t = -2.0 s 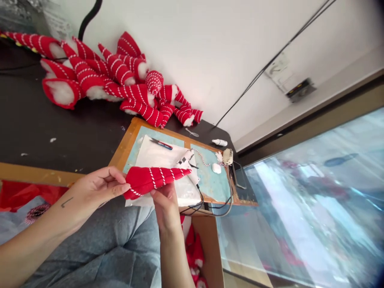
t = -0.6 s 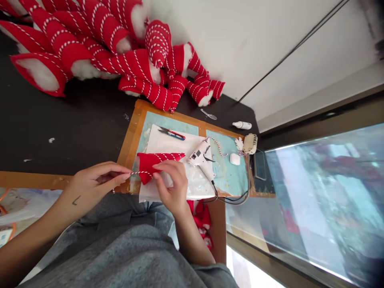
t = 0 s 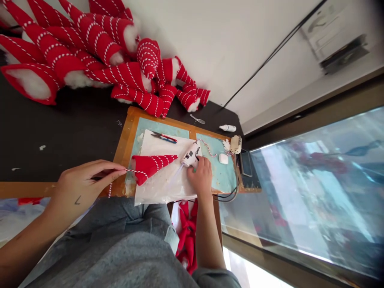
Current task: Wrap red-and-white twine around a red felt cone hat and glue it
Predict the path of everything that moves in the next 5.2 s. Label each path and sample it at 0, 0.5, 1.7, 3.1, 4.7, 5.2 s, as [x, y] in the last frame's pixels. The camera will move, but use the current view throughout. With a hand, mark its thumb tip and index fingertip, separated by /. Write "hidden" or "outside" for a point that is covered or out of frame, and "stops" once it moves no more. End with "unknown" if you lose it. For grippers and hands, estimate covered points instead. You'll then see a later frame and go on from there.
red-and-white twine: [129, 170] [128, 169] [127, 167] [120, 166] [98, 221] [125, 217]
red-handled thread snips: [164, 138] [164, 138] [164, 145] [122, 174] hidden hidden
left hand: [121, 172]/[123, 172] [123, 171]/[124, 171] [123, 168]/[125, 169] [119, 167]/[119, 168] outside unknown
right hand: [193, 169]/[195, 157] [168, 140]/[169, 136] [170, 145]/[166, 145] [124, 177]/[115, 187] unknown

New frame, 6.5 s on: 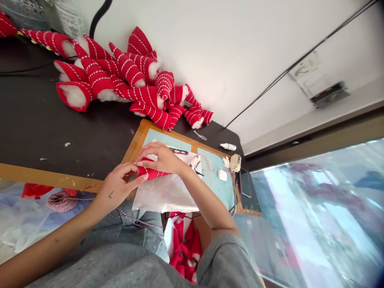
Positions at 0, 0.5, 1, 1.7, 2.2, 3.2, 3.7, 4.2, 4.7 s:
red felt cone hat: [151, 170] [151, 189] [140, 186] [154, 146] [158, 157] [155, 158] [154, 158] [154, 157] [152, 155]
white hot glue gun: [195, 163] [195, 163] [195, 163] [195, 163] [193, 167] [171, 202] [173, 206] [191, 166] [194, 170]
left hand: [146, 175]/[139, 178] [144, 168]/[133, 169] [146, 167]/[148, 166] [165, 132]/[164, 133] [145, 167]/[152, 176] [137, 165]/[155, 176] [138, 164]/[155, 170] [141, 163]/[156, 170] [141, 162]/[149, 168]
right hand: [135, 163]/[139, 165] [143, 155]/[148, 157] [148, 159]/[154, 160] [175, 129]/[179, 131] [192, 183]/[195, 170] [162, 209]/[166, 217] [168, 216]/[170, 222] [191, 176]/[195, 168] [152, 177]/[146, 178]

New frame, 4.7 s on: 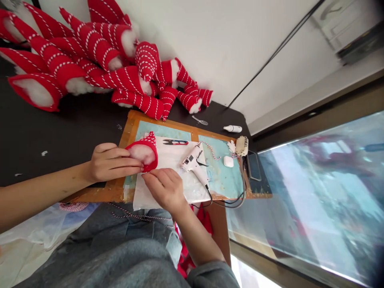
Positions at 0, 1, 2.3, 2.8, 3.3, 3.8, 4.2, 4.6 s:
red felt cone hat: [144, 153] [147, 152] [147, 155] [146, 154] [146, 152] [141, 141] [140, 128] [139, 137]
left hand: [131, 163]/[142, 168] [142, 171]/[147, 178] [140, 177]/[137, 172] [140, 176]/[135, 172] [138, 172]/[130, 164] [140, 156]/[119, 152] [101, 122]/[98, 131] [117, 122]/[111, 125]
right hand: [146, 178]/[141, 180] [151, 170]/[146, 168] [157, 174]/[148, 173] [157, 172]/[153, 164] [154, 173]/[155, 159] [148, 156]/[152, 133] [143, 139]/[156, 119] [145, 143]/[157, 128]

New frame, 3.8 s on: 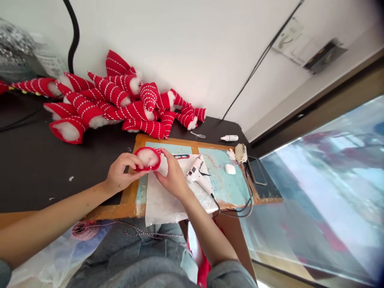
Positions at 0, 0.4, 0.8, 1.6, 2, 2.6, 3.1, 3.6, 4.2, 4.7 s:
red felt cone hat: [149, 158] [147, 148] [147, 155] [148, 154] [144, 151] [154, 153] [155, 155] [152, 155] [136, 147] [141, 155]
left hand: [149, 171]/[131, 169] [119, 146]/[116, 154] [129, 145]/[124, 148] [139, 150]/[131, 137] [139, 146]/[140, 144] [147, 160]/[143, 151] [151, 164]/[147, 161] [150, 159]/[144, 138] [133, 139]/[144, 144] [144, 155]/[148, 155]
right hand: [155, 170]/[158, 150] [150, 156]/[160, 138] [152, 159]/[162, 146] [153, 161]/[162, 144] [162, 145]/[166, 138] [144, 157]/[151, 147] [144, 165]/[152, 148] [146, 161]/[152, 144] [160, 152]/[156, 146] [152, 158]/[149, 159]

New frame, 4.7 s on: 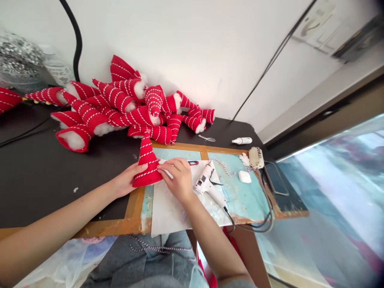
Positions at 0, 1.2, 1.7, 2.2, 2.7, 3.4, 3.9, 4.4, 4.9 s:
red felt cone hat: [146, 165] [142, 161] [143, 162] [150, 167] [155, 174] [157, 183] [127, 140] [134, 97] [134, 97]
left hand: [150, 164]/[154, 164] [149, 161]/[152, 158] [150, 161]/[154, 158] [157, 175]/[154, 158] [162, 179]/[159, 164] [162, 191]/[165, 175] [130, 126]/[139, 134] [183, 149]/[179, 141] [185, 221]/[193, 222]
right hand: [158, 167]/[155, 168] [156, 179]/[149, 170] [146, 184]/[145, 180] [169, 167]/[169, 170] [175, 162]/[176, 162] [180, 167]/[178, 170] [164, 169]/[169, 167] [203, 181]/[190, 195] [194, 224]/[187, 228]

